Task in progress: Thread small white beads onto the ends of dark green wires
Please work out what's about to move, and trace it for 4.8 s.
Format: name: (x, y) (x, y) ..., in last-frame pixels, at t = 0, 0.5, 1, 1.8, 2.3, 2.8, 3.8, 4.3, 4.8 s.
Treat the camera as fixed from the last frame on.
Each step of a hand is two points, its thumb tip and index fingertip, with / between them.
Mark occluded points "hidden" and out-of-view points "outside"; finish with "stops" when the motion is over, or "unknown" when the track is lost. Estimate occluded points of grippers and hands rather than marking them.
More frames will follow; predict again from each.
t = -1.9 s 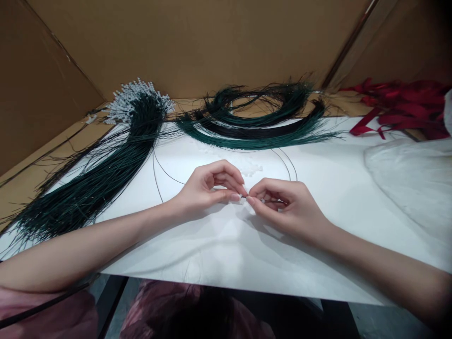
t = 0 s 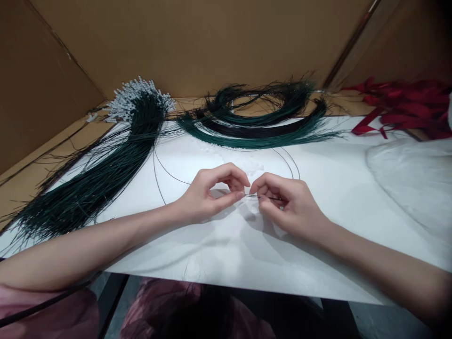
small white bead: hidden hidden (236, 174) (241, 188) (241, 192) stops
left hand: (247, 198)/(248, 189) (234, 173)/(236, 171) (232, 174)/(232, 176) (242, 187)/(240, 189) (245, 194)/(241, 186) (245, 197)/(243, 188) stops
right hand: (265, 203)/(255, 200) (253, 199)/(258, 207) (253, 196)/(258, 206) (254, 194)/(257, 202) (253, 197)/(256, 204) stops

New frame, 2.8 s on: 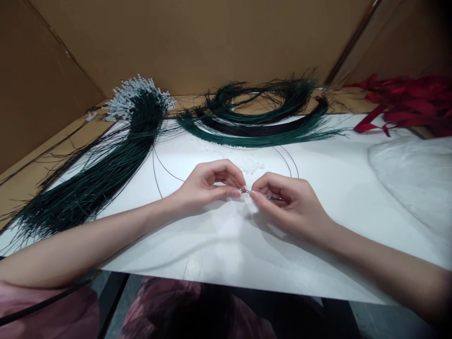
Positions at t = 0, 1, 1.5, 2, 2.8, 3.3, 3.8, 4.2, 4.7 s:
left hand: (245, 196)/(242, 187) (246, 199)/(242, 184) (245, 199)/(242, 185) (246, 199)/(243, 185) (246, 204)/(243, 187) (246, 205)/(244, 188) (245, 204)/(244, 188) (248, 206)/(244, 189) (245, 202)/(247, 187)

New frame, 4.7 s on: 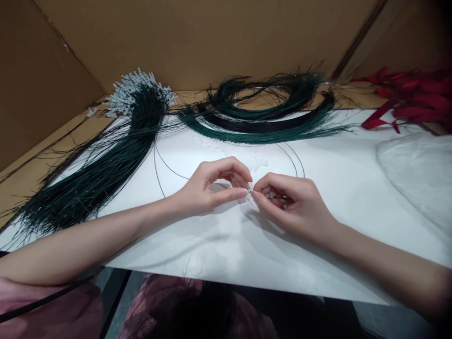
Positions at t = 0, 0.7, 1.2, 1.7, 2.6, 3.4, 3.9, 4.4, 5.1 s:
left hand: (249, 199)/(251, 184) (248, 196)/(249, 186) (246, 186)/(246, 181) (241, 173)/(239, 171) (250, 192)/(245, 180) (249, 194)/(248, 186) (250, 196)/(244, 188) (248, 198)/(246, 181) (249, 198)/(248, 184)
right hand: (256, 196)/(260, 205) (264, 200)/(257, 200) (257, 196)/(260, 206) stops

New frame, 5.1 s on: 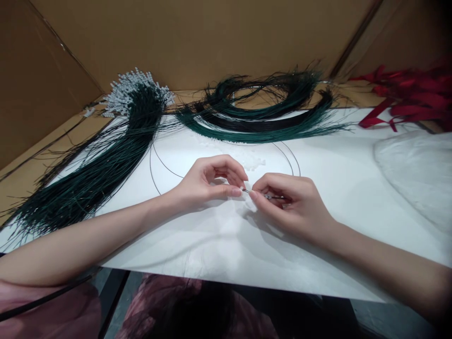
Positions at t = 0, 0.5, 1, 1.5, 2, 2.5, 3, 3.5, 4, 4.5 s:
left hand: (246, 197)/(245, 182) (245, 197)/(245, 183) (247, 197)/(245, 182) (246, 198)/(245, 182) (247, 198)/(247, 183) (248, 193)/(249, 183) (250, 196)/(251, 186) (246, 193)/(251, 184) (245, 194)/(250, 184) (239, 171)/(240, 169)

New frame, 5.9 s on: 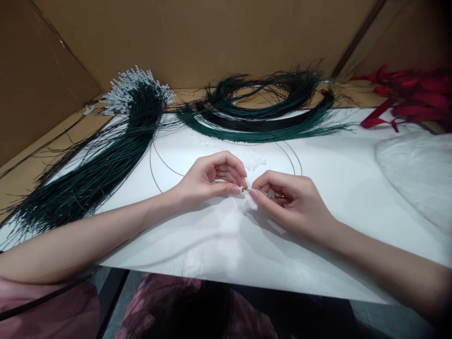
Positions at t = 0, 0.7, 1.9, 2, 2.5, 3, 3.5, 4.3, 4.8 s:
left hand: (246, 194)/(243, 178) (248, 196)/(244, 180) (248, 197)/(248, 180) (247, 197)/(248, 178) (245, 196)/(248, 180) (247, 195)/(244, 180) (243, 174)/(244, 165) (236, 165)/(237, 166) (237, 166)/(236, 168)
right hand: (253, 193)/(258, 201) (253, 195)/(257, 204) (254, 194)/(257, 204) (253, 194)/(256, 202) (252, 195)/(256, 198) (259, 198)/(261, 203) (255, 194)/(257, 203) (251, 196)/(248, 204) (253, 196)/(250, 205)

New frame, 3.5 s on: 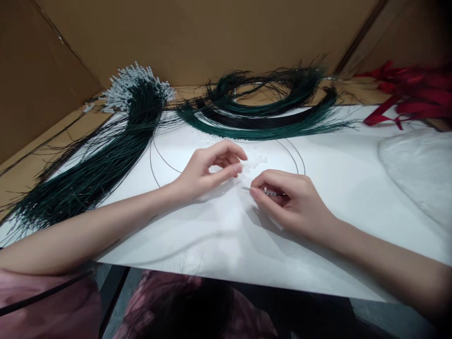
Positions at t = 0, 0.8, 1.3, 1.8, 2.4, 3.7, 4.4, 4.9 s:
small white bead: hidden hidden (240, 166) (243, 185) (244, 186) (243, 187) stops
left hand: (243, 172)/(245, 163) (236, 163)/(237, 164) (237, 164)/(236, 166) (247, 192)/(246, 175) (247, 193)/(245, 177) (247, 197)/(242, 177) stops

